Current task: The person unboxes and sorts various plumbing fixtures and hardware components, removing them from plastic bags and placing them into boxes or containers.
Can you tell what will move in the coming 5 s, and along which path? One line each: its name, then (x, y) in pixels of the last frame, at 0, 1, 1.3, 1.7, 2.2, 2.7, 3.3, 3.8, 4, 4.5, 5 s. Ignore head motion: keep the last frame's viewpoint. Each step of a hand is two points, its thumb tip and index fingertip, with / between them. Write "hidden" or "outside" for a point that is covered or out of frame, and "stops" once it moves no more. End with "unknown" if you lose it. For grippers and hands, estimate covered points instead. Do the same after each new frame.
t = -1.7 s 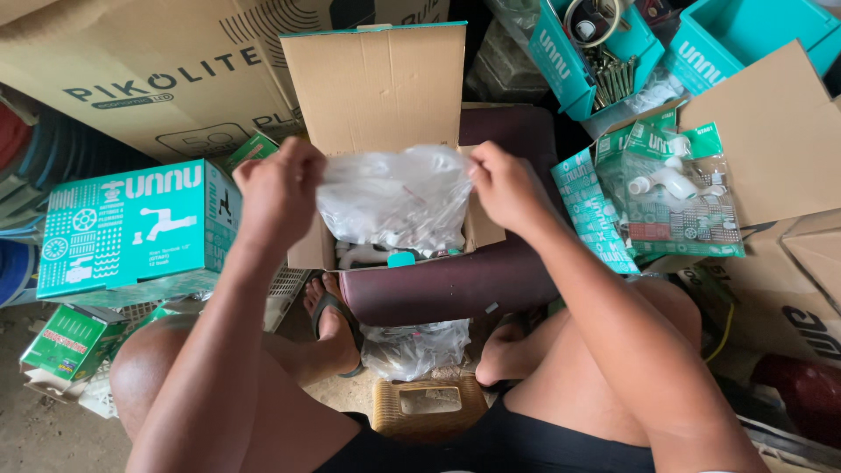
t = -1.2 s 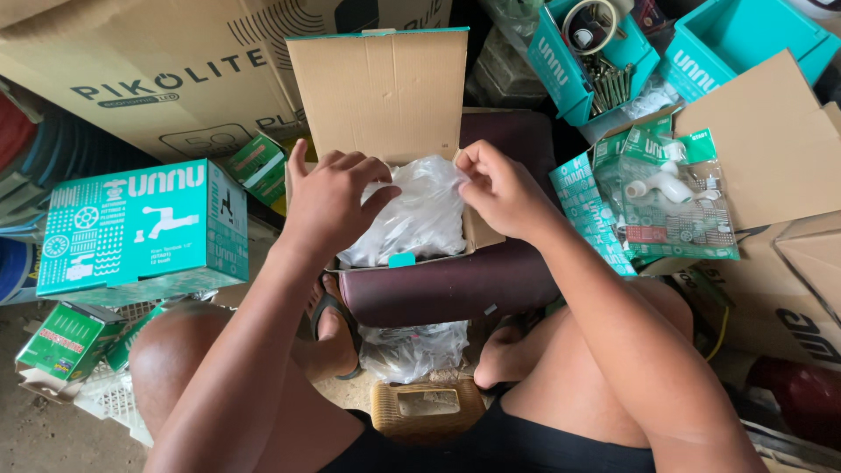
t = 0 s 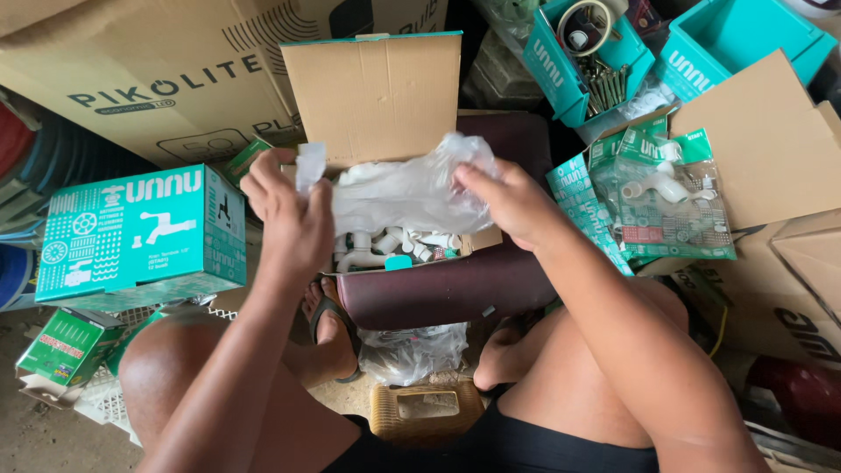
clear plastic bag of small fittings: (401, 194) (414, 203) (396, 191) (422, 205) (412, 200) (539, 162) (548, 209) (540, 225) (540, 235) (538, 221) (542, 220)
left hand: (320, 182)/(290, 158) (388, 233)/(375, 237) (314, 179)/(332, 175) (369, 214)/(372, 226) (328, 175)/(353, 185) (509, 119)/(503, 129) (549, 190)/(546, 119) (503, 272)/(502, 256) (498, 276)/(490, 264) (516, 289)/(516, 274) (510, 282)/(501, 277)
right hand: (457, 168)/(456, 176) (486, 158)/(475, 166) (466, 182)/(456, 161) (481, 138)/(463, 153) (476, 160)/(477, 172) (590, 154)/(584, 175) (562, 238)/(611, 207) (542, 252)/(534, 228) (548, 278)/(551, 220) (533, 212)/(532, 182) (531, 226)/(526, 216)

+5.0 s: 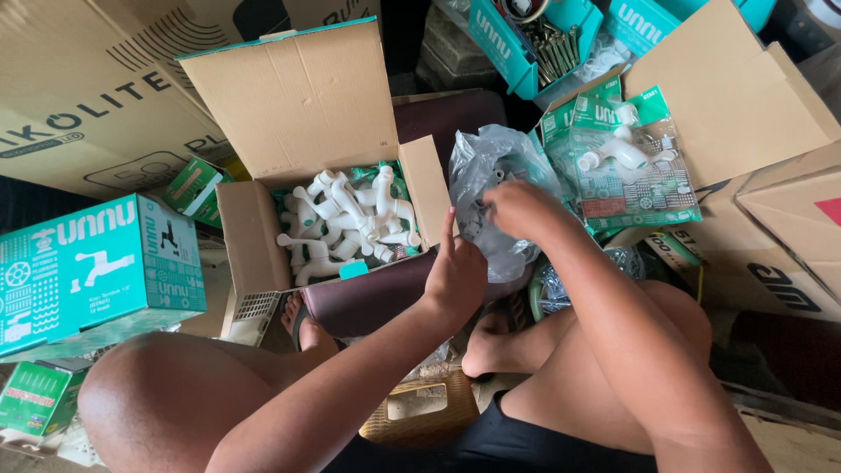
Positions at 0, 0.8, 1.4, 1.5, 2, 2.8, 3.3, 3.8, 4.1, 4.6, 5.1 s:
clear plastic bag of small fittings: (499, 202) (499, 220) (500, 222) (501, 222) (491, 223) stops
white plastic faucet: hidden hidden hidden hidden hidden hidden (347, 190) (336, 169) (339, 155) (410, 203) (354, 179)
small white faucet nozzle: hidden hidden hidden hidden hidden hidden (487, 215) (481, 208) (447, 185) (430, 183) (410, 181)
left hand: (473, 272)/(464, 267) (466, 282)/(456, 274) (468, 300)/(466, 283) (466, 305)/(468, 286) (422, 346)/(416, 316) (367, 231)/(362, 203) (372, 218)/(387, 196) (325, 183)/(320, 153) (344, 174)/(331, 141) (349, 208)/(398, 186) (368, 183)/(371, 198)
right hand: (488, 210)/(484, 200) (494, 217)/(489, 214) (477, 256)/(473, 220) (486, 233)/(491, 225) (494, 203)/(506, 203) (479, 235)/(481, 224) (479, 222)/(477, 218) (475, 210)/(464, 209) (449, 172)/(434, 176) (426, 153)/(423, 165) (421, 181)/(390, 159)

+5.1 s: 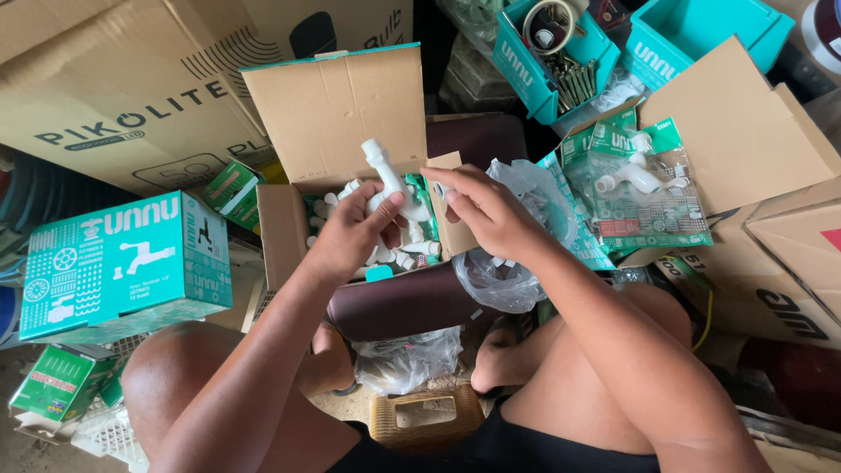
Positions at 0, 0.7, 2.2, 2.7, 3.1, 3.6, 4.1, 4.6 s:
white plastic faucet: (392, 188) (395, 193) (389, 205) (383, 194) (386, 195) (428, 197) (417, 201) (417, 201)
small white faucet nozzle: (444, 192) (433, 214) (422, 217) (423, 213) (433, 201) (452, 199) (435, 202) (435, 202)
left hand: (405, 191)/(405, 206) (404, 192)/(406, 209) (396, 189)/(392, 230) (397, 198)/(389, 201) (395, 203)/(392, 212) (368, 230)/(386, 217) (387, 208)/(384, 187) (366, 182)/(376, 174)
right hand: (454, 192)/(427, 171) (439, 225)/(433, 204) (422, 228)/(424, 207) (424, 221)/(419, 211) (437, 210)/(432, 193) (453, 207)/(463, 197) (453, 194)/(456, 188) (494, 250)/(496, 248)

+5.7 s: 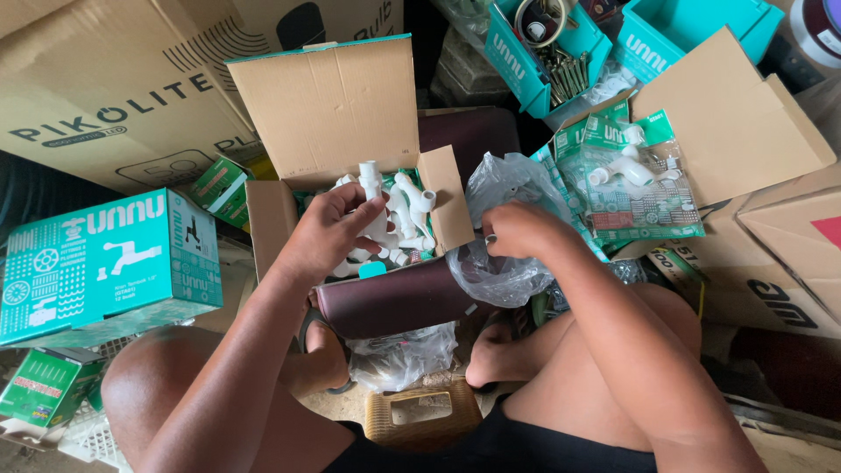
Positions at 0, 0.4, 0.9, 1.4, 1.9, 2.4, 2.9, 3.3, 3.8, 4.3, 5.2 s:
white plastic faucet: (372, 208) (372, 195) (384, 210) (394, 204) (377, 207) (381, 202) (379, 187) (407, 184) (409, 182) (399, 201) (408, 200)
small white faucet nozzle: (490, 239) (443, 205) (415, 227) (427, 231) (409, 227) (416, 225) (414, 208) (437, 199) (431, 186) (423, 199) (421, 198)
white plastic faucet: hidden hidden hidden hidden hidden hidden hidden hidden hidden (342, 209) (376, 184)
left hand: (384, 199)/(385, 208) (365, 176)/(382, 203) (377, 184)/(392, 210) (396, 200)/(391, 209) (371, 185)/(384, 208) (374, 179)/(381, 207) (370, 178)/(380, 180) (356, 187)/(357, 177) (377, 223)/(378, 207) (355, 211)/(340, 199) (350, 191)/(371, 186)
right hand: (492, 244)/(493, 240) (451, 220)/(447, 196) (420, 235)/(414, 218) (422, 211)/(430, 257) (416, 239)/(415, 213) (420, 200)/(418, 228) (415, 220)/(413, 203) (443, 206)/(445, 193) (437, 192)/(439, 179) (421, 208)/(424, 196) (488, 245)/(489, 238)

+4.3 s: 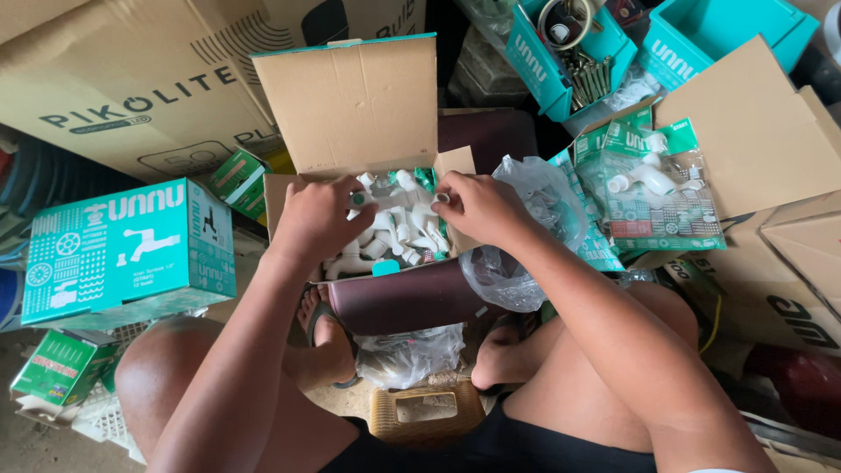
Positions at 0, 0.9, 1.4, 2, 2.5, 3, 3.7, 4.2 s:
white plastic faucet: (360, 205) (395, 181) (393, 181) (398, 180) (417, 204) (417, 199) (411, 190) (381, 170)
small white faucet nozzle: hidden hidden hidden (497, 220) (455, 225) (452, 222) (448, 227) hidden
left hand: (373, 207)/(358, 195) (370, 188)/(390, 183) (370, 185)/(386, 180) (401, 183)/(407, 195) (420, 191)/(422, 216) (420, 189)/(423, 211) (420, 191)/(411, 191) (383, 162)/(389, 180)
right hand: (439, 207)/(441, 195) (503, 246)/(504, 240) (502, 227)/(514, 237) (496, 225)/(494, 221) (451, 231)/(447, 209) (449, 230)/(449, 212) (468, 187)/(450, 180) (443, 218)/(443, 217)

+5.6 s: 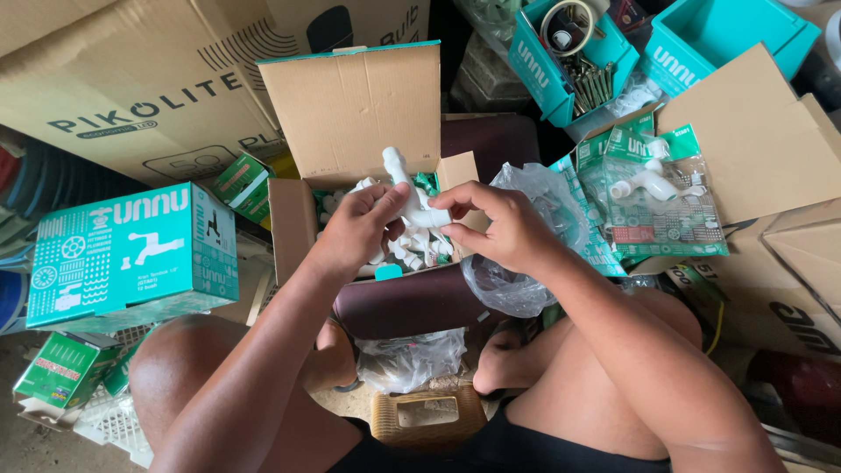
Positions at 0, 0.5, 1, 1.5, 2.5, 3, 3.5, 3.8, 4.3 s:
white plastic faucet: (409, 200) (419, 195) (388, 173) (389, 181) (402, 205) (399, 187) (417, 191) (408, 184) (408, 203)
small white faucet nozzle: (440, 217) (453, 229) hidden hidden (433, 220) (437, 211) (449, 220) (444, 210) (440, 219)
left hand: (408, 184)/(413, 211) (426, 206)/(416, 200) (400, 176)/(394, 187) (395, 181)/(390, 191) (401, 190)/(407, 215) (403, 187)/(399, 197) (422, 206)/(413, 190) (415, 199)/(406, 189) (411, 192)/(415, 212)
right hand: (443, 229)/(437, 202) (450, 195)/(453, 249) (448, 204)/(449, 195) (433, 254)/(435, 247) (440, 224)/(428, 208) (443, 210)/(439, 206) (449, 188)/(441, 205) (440, 223)/(438, 221) (440, 229)/(439, 206)

